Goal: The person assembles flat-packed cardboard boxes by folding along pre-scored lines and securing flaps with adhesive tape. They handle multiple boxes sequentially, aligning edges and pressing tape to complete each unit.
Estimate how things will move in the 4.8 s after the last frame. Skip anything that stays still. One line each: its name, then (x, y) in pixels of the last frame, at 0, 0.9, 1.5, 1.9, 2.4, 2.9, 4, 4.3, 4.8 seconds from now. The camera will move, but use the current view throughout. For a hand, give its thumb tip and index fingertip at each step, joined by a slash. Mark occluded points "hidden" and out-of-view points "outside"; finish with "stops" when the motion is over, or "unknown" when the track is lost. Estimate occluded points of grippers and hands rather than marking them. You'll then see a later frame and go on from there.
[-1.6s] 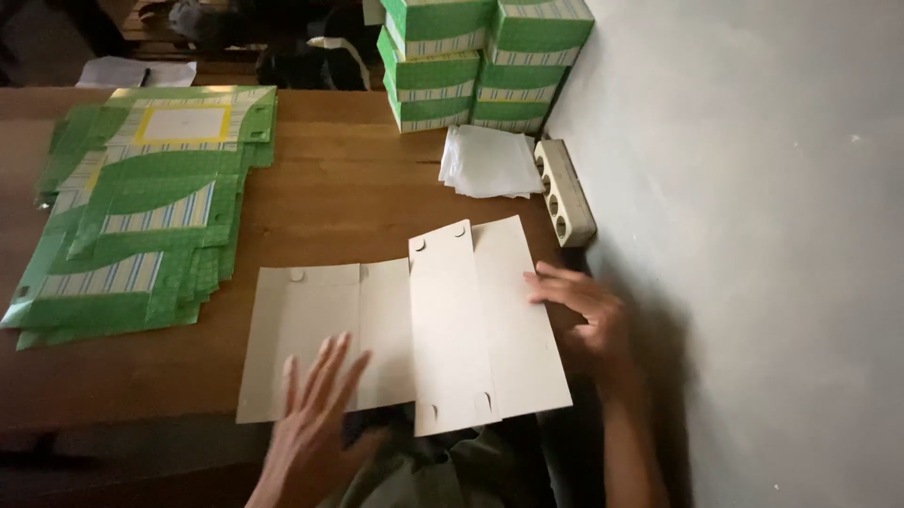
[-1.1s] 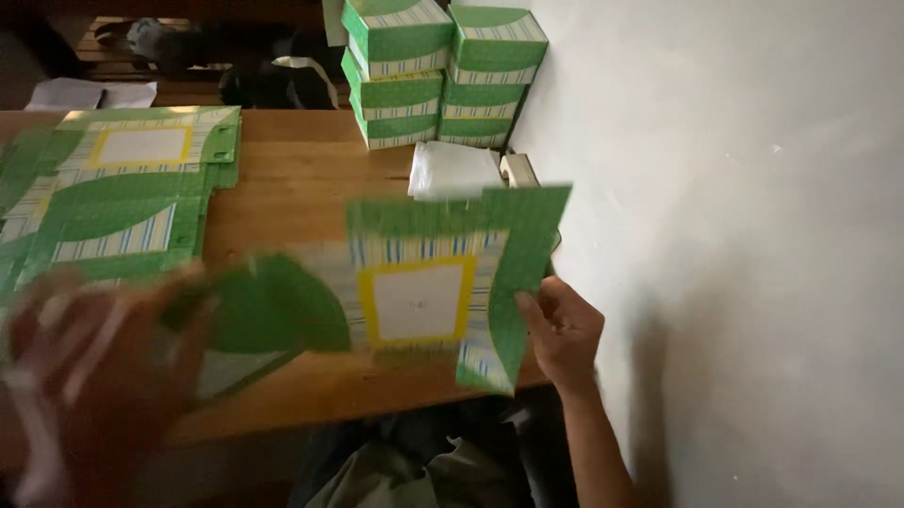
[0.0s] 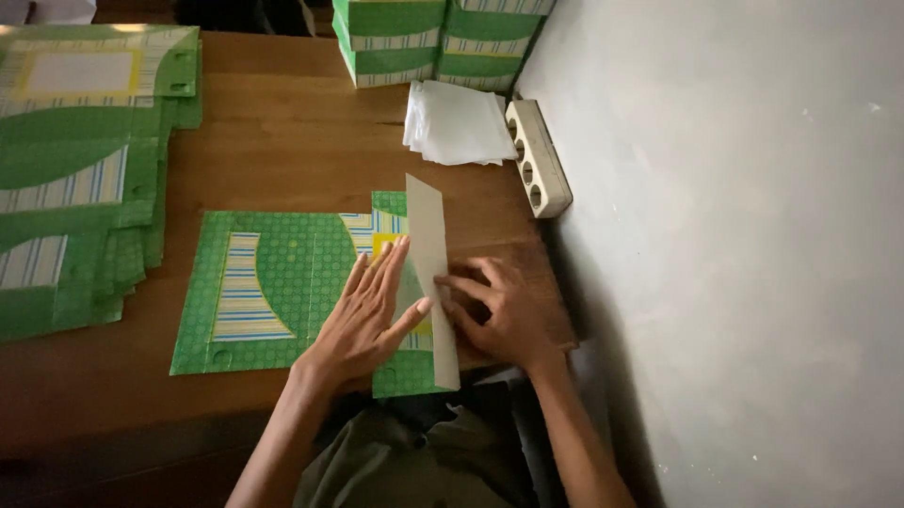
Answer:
green patterned cardboard box blank: (342, 291) (333, 310) stops
left hand: (434, 309)/(414, 246) (440, 335)/(419, 274) (436, 332)/(418, 274) (438, 332)/(418, 274) (438, 332)/(418, 274) (437, 334)/(418, 276) (437, 335)/(417, 276) (436, 334)/(417, 275) (435, 330)/(404, 263)
right hand: (441, 303)/(441, 281) (442, 333)/(438, 273) (435, 280)/(442, 238) (436, 251)/(445, 220) (435, 274)/(445, 224) (437, 324)/(447, 255) (440, 320)/(452, 254) (442, 334)/(457, 271) (427, 244)/(444, 211)

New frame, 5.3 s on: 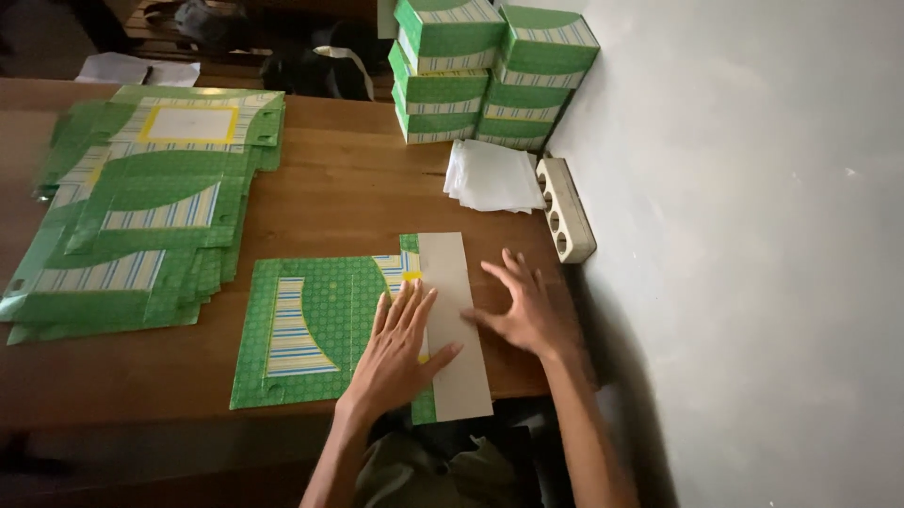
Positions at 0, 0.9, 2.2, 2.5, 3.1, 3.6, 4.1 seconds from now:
green patterned cardboard box blank: (379, 330) (381, 329) (400, 264) (400, 268) stops
left hand: (462, 354)/(437, 296) (429, 337)/(434, 298) (339, 207)/(311, 185) (405, 304)/(404, 266) (447, 356)/(430, 308) (437, 348)/(422, 297) (436, 354)/(449, 321)
right hand: (463, 316)/(480, 264) (470, 330)/(469, 295) (445, 354)/(411, 350) (443, 360)/(419, 356) (492, 346)/(516, 311) (467, 354)/(461, 336) (460, 335)/(493, 288)

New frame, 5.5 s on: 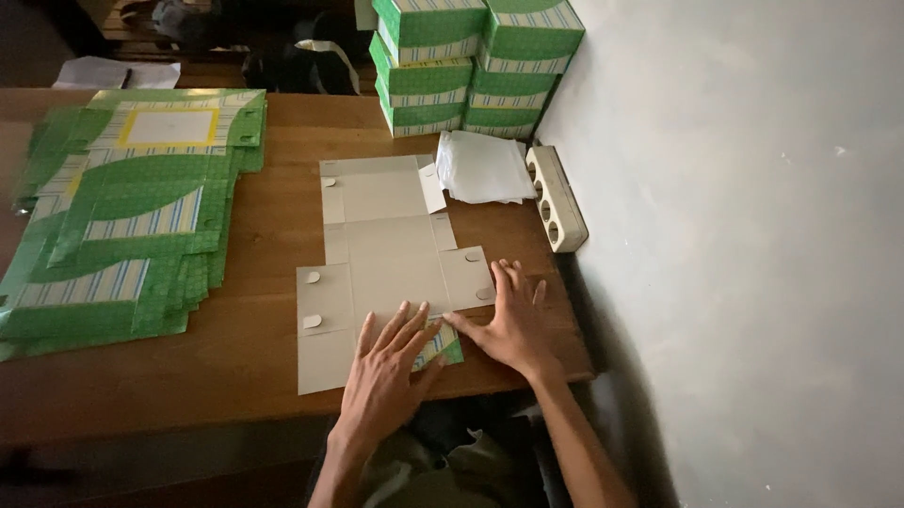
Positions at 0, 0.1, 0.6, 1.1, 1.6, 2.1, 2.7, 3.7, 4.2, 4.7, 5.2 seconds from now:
left hand: (447, 358)/(442, 318) (447, 357)/(441, 321) (446, 358)/(441, 319) (447, 357)/(441, 320) (444, 359)/(441, 319) (444, 358)/(439, 322) (376, 378)/(354, 335) (337, 382)/(285, 334) (347, 384)/(300, 334) (337, 368)/(289, 331) (397, 382)/(387, 338)
right hand: (447, 317)/(493, 262) (445, 309)/(492, 261) (452, 339)/(485, 265) (454, 353)/(485, 271) (443, 318)/(487, 269) (452, 343)/(481, 276) (448, 361)/(419, 298) (426, 356)/(392, 312) (425, 356)/(392, 311) (425, 355)/(393, 313) (410, 356)/(392, 308)

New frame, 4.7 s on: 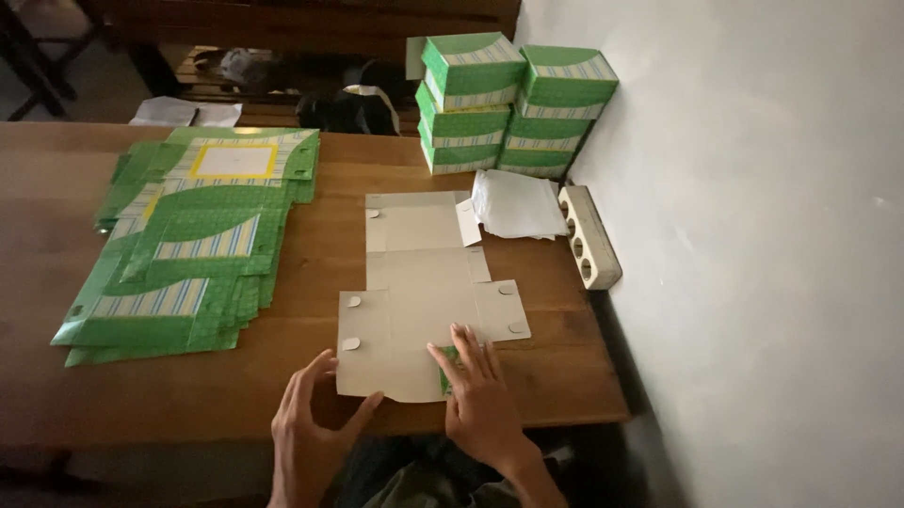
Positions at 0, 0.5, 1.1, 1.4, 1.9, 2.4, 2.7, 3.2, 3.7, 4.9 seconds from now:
left hand: (376, 395)/(334, 356) (431, 413)/(424, 368) (399, 358)/(387, 310) (401, 365)/(392, 315) (412, 403)/(403, 325) (391, 361)/(400, 322) (394, 354)/(396, 318) (408, 401)/(400, 325) (402, 381)/(404, 329) (395, 386)/(373, 332)
right hand: (460, 388)/(430, 344) (446, 388)/(430, 339) (424, 397)/(427, 346) (423, 398)/(427, 349) (424, 400)/(428, 350) (425, 399)/(429, 350) (424, 399)/(428, 350) (425, 399)/(429, 350) (427, 400)/(431, 349) (518, 370)/(522, 359)

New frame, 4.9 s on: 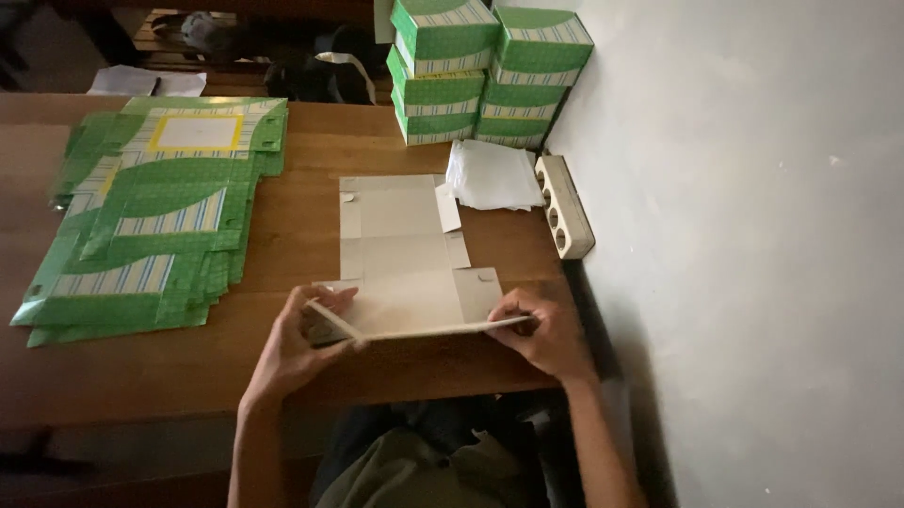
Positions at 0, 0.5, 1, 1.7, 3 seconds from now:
left hand: (366, 353)/(342, 300) (361, 327)/(316, 319) (337, 311)/(322, 312) (431, 334)/(376, 265) (457, 368)/(440, 321)
right hand: (488, 334)/(491, 323) (469, 309)/(500, 331) (464, 317)/(493, 338) (475, 318)/(489, 294) (453, 325)/(469, 279)

